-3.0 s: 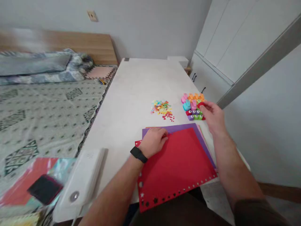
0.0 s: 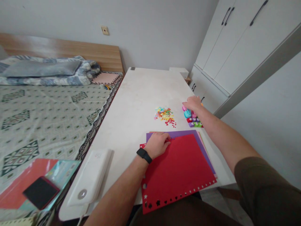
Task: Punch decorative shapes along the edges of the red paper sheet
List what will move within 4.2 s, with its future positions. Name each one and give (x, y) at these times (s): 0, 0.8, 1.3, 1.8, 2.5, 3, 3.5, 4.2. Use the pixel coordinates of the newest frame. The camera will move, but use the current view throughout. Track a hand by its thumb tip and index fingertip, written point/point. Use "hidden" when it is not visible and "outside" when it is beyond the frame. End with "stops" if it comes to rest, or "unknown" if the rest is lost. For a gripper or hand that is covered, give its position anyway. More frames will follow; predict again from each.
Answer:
pink craft punch: (185, 107) (176, 117) (178, 130) (179, 135) (179, 137) (179, 137) (179, 136) (183, 127)
right hand: (182, 104)/(186, 102) (177, 116)/(180, 113) (178, 131)/(175, 125) (178, 136)/(175, 131) (177, 136)/(176, 133) (176, 137)/(176, 134) (176, 136)/(176, 132) (183, 124)/(183, 121)

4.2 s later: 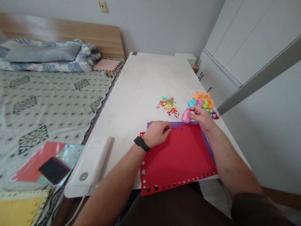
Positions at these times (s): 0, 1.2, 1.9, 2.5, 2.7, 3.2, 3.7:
pink craft punch: (187, 117) (183, 116) (175, 116) (130, 98) (125, 99) (122, 100) (121, 100)
left hand: (171, 130)/(171, 131) (173, 130)/(172, 127) (174, 120)/(172, 121) (131, 98)/(127, 100) (126, 99)/(122, 101) (123, 100)/(118, 101) (125, 100)/(118, 100)
right hand: (187, 114)/(187, 111) (185, 112)/(183, 111) (176, 118)/(175, 116) (179, 114)/(180, 113) stops

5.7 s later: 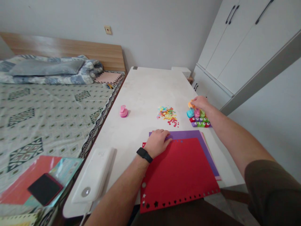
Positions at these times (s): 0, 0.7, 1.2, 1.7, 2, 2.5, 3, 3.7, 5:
orange craft punch: (191, 104) (184, 123) (187, 127) (187, 128) (186, 130) (185, 130) (185, 129) (185, 135) (184, 135)
left hand: (172, 139)/(170, 137) (175, 148)/(172, 140) (172, 142)/(171, 143) (170, 139)/(170, 142) stops
right hand: (191, 104)/(193, 103) (184, 127)/(188, 119) (187, 131)/(185, 121) (187, 129)/(185, 122) (186, 132)/(183, 125) (185, 132)/(182, 125) (185, 130)/(183, 125) (184, 136)/(181, 131) (183, 136)/(181, 131)

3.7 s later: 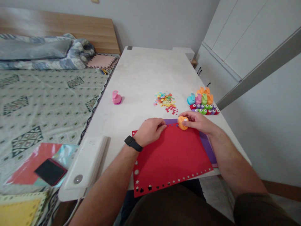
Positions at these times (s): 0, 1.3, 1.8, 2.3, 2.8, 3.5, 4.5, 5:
orange craft punch: (182, 122) (182, 123) (182, 124) (182, 124) (182, 124) (186, 113) (185, 120) (184, 115)
red paper sheet: (172, 155) (171, 156) (171, 157) (171, 157) (172, 157) hidden (174, 163) (173, 163)
right hand: (182, 124)/(179, 118) (181, 124)/(179, 118) (180, 125)/(179, 120) (179, 126)/(179, 120) (180, 125)/(178, 119) (185, 111)/(185, 107) (183, 116)/(182, 117) (185, 111)/(183, 113)

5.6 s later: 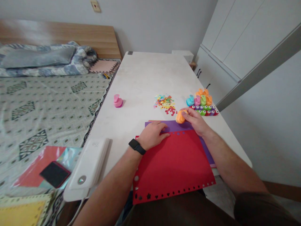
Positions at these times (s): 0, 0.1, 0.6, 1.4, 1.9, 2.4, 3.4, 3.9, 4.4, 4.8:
orange craft punch: (181, 117) (180, 117) (174, 122) (135, 103) (124, 97) (125, 98) stops
orange craft punch: (200, 92) (200, 92) (200, 92) (200, 92) (200, 92) (200, 92) (199, 93) (198, 93) (193, 103) (187, 115)
left hand: (170, 135)/(168, 130) (170, 134)/(169, 129) (177, 131)/(174, 119) (138, 105)/(136, 104) (127, 98)/(123, 99) (127, 98)/(122, 99) (165, 133)/(161, 127) (165, 140)/(162, 132) (164, 136)/(162, 136) (162, 132)/(161, 134)
right hand: (183, 112)/(181, 113) (181, 114)/(179, 113) (175, 121)/(173, 117) (174, 124)/(173, 117) (173, 125)/(173, 118) (173, 126)/(172, 119) (199, 92)/(202, 91) (198, 93)/(201, 91) unknown

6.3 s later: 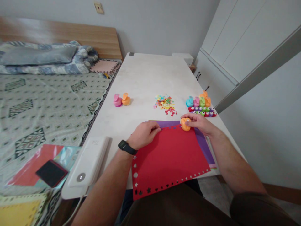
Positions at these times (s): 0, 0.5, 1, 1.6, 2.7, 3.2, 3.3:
orange craft punch: (185, 124) (185, 124) (185, 124) (185, 125) (187, 115) (186, 117) (185, 118)
right hand: (185, 124)/(181, 118) (184, 124)/(181, 119) (184, 124)/(182, 119) (184, 125)/(182, 119) (187, 114)/(186, 110) (187, 114)/(185, 112) (186, 115)/(184, 113)

